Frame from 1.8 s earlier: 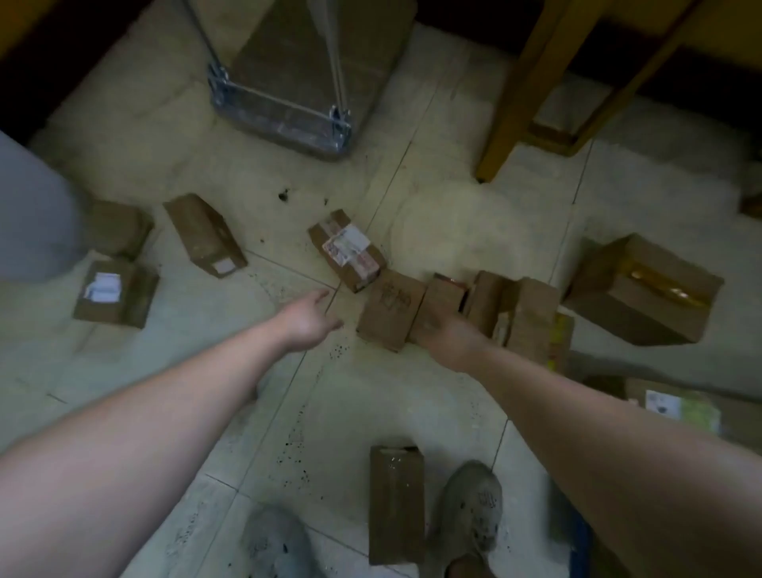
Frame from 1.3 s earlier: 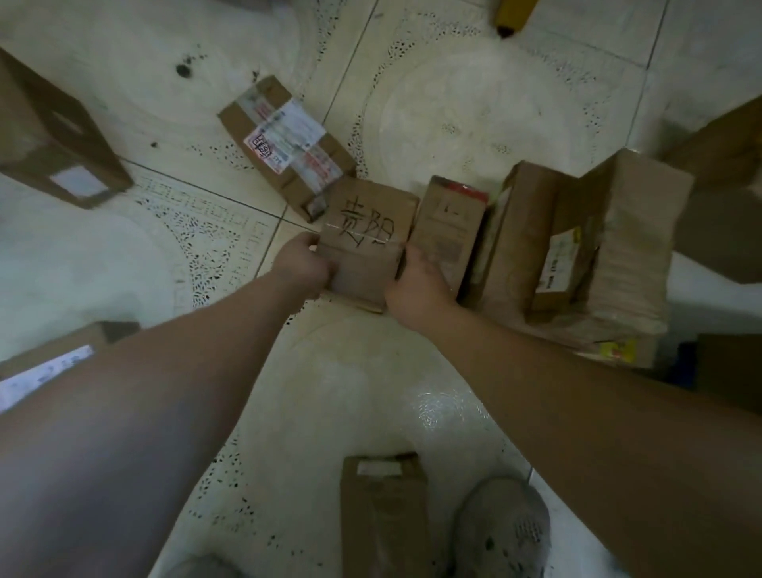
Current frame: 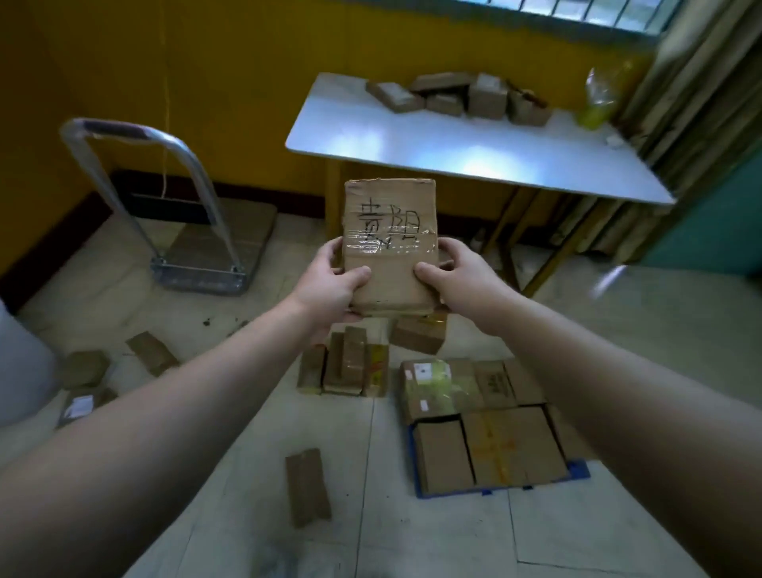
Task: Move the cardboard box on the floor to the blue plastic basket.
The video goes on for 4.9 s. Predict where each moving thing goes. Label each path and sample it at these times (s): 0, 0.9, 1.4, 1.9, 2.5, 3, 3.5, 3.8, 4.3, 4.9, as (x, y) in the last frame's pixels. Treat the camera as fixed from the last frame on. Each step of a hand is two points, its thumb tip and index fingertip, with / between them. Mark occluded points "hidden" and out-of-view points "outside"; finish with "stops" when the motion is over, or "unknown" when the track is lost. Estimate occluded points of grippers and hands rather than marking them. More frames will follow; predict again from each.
cardboard box with handwritten characters: (391, 245) (656, 300) (569, 347) (540, 375) stops
left hand: (367, 268)/(345, 239) (645, 307)/(626, 281) (563, 356)/(547, 343) (538, 384)/(521, 372) (535, 381)/(516, 370) (511, 369)/(484, 345) (435, 335)/(406, 305) (345, 327)/(326, 299) (334, 310)/(322, 297) (347, 349)/(350, 352)
right hand: (412, 261)/(427, 237) (685, 320)/(692, 293) (589, 367)/(591, 338) (561, 392)/(556, 366) (561, 386)/(561, 367) (574, 361)/(573, 342) (532, 334)/(534, 307) (440, 334)/(448, 310) (400, 313)/(410, 302) (360, 358)/(367, 354)

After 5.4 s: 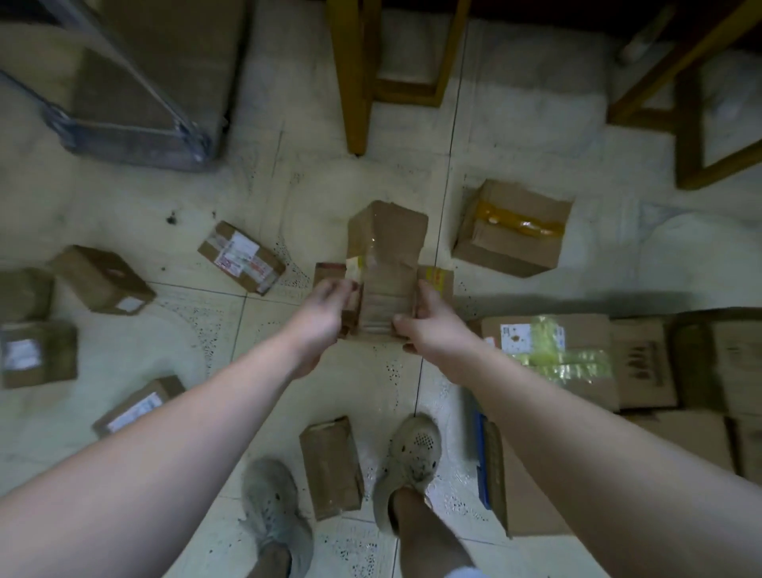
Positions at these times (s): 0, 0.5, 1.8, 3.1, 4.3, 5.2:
small taped box with white and yellow label: (386, 268) (422, 422) hidden (653, 352) (660, 341) (660, 341)

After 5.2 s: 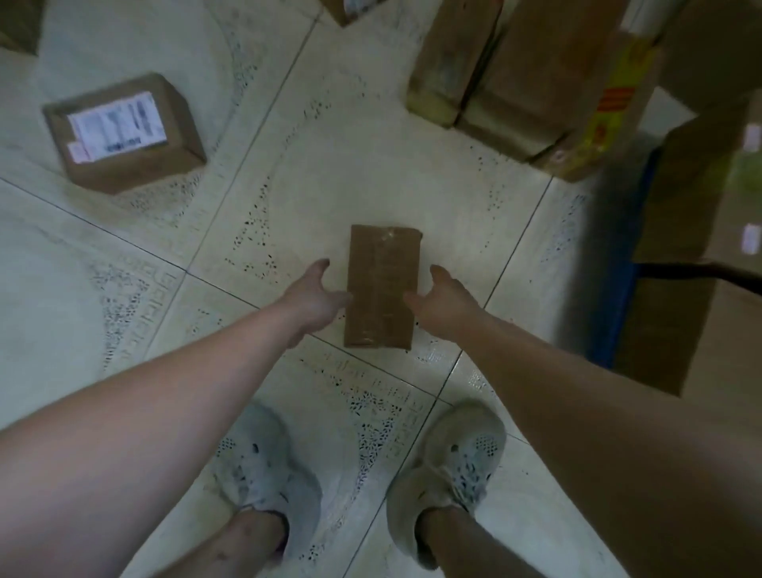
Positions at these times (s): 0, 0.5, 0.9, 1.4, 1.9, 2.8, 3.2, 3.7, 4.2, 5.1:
narrow cardboard box with clear tape: (382, 286) (401, 249) hidden hidden hidden outside outside outside stops
left hand: (350, 291)/(322, 256) (380, 277)/(352, 231) unknown
right hand: (405, 290)/(434, 265) (430, 265)/(427, 252) unknown

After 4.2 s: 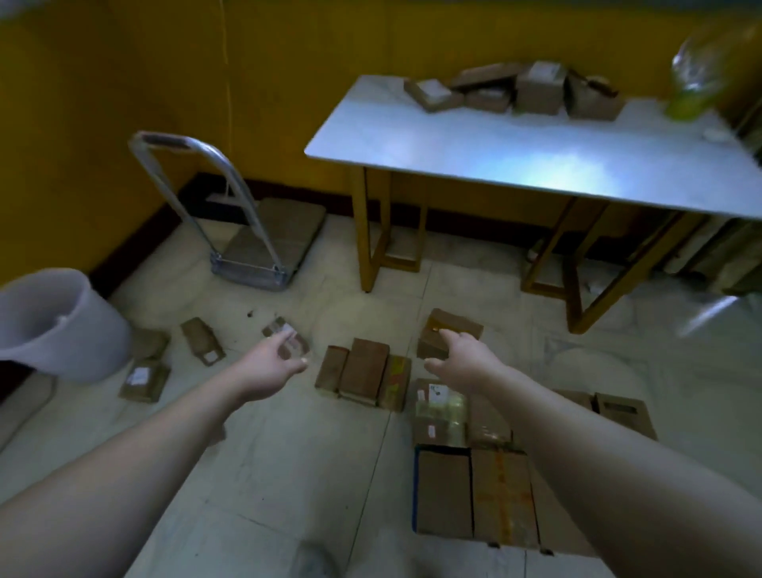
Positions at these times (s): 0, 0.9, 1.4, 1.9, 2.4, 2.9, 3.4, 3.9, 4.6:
wide plain brown cardboard box: (364, 369) (364, 369) (364, 369) (361, 357) (344, 272) (284, 182) (276, 151) (668, 465) (520, 346)
left hand: (309, 358)/(290, 327) (290, 284)/(289, 269) (334, 343)/(336, 338) (353, 360)/(347, 360) (330, 284)/(322, 274) (257, 199)/(256, 173) (234, 176)/(245, 136) (562, 444)/(555, 347) (479, 334)/(484, 289)
right hand: (424, 357)/(442, 325) (357, 297)/(378, 286) (366, 349)/(378, 352) (364, 368)/(376, 368) (352, 286)/(376, 275) (298, 209)/(337, 186) (289, 193)/(355, 146) (741, 525)/outside (585, 348)/(660, 312)

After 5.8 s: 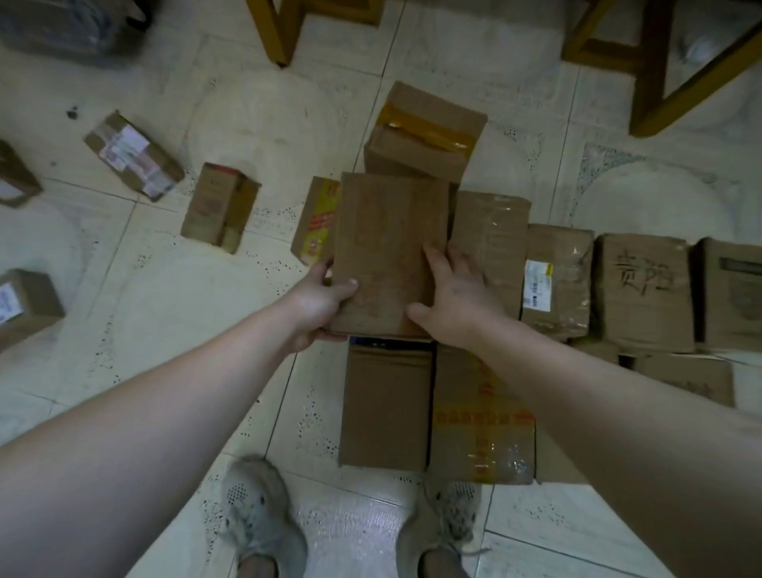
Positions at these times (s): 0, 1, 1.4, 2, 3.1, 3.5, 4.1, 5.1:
wide plain brown cardboard box: (389, 255) (396, 271) stops
cardboard box with orange tape stripe: (425, 133) (425, 133) (425, 133) (425, 141) outside hidden hidden hidden
left hand: (356, 279)/(335, 256) (251, 134)/(233, 54) (346, 68)/(313, 27) (394, 113)/(372, 87) outside unknown
right hand: (403, 300)/(428, 238) (436, 176)/(524, 93) (505, 108)/(562, 79) (460, 129)/(498, 127) outside unknown

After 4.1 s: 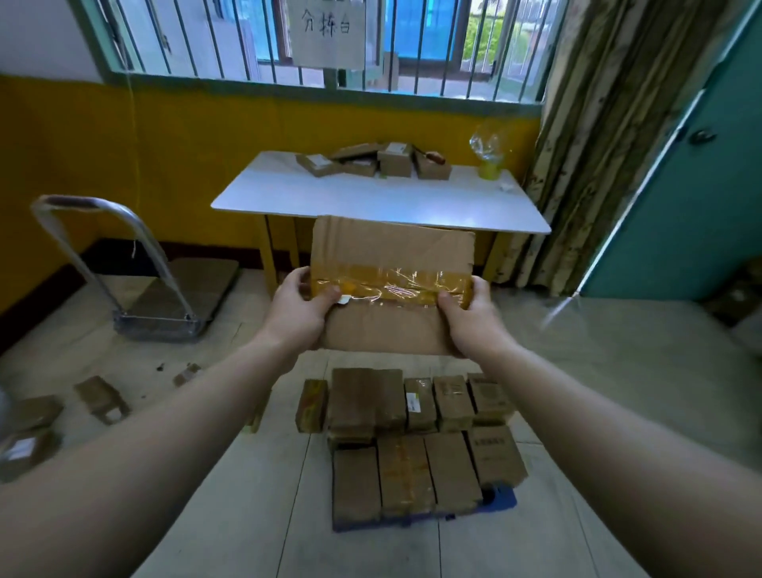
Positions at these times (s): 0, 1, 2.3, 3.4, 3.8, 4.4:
cardboard box with orange tape stripe: (391, 286) (564, 394) (501, 442) (498, 436) stops
left hand: (334, 282)/(307, 264) (538, 383)/(510, 368) (486, 442)/(467, 429) (219, 355)/(184, 333) (158, 312)/(136, 294) (206, 296)/(210, 288)
right hand: (442, 286)/(464, 272) (625, 397)/(630, 381) (538, 437)/(538, 428) (320, 325)/(323, 301) (253, 291)/(262, 276) (261, 307)/(279, 305)

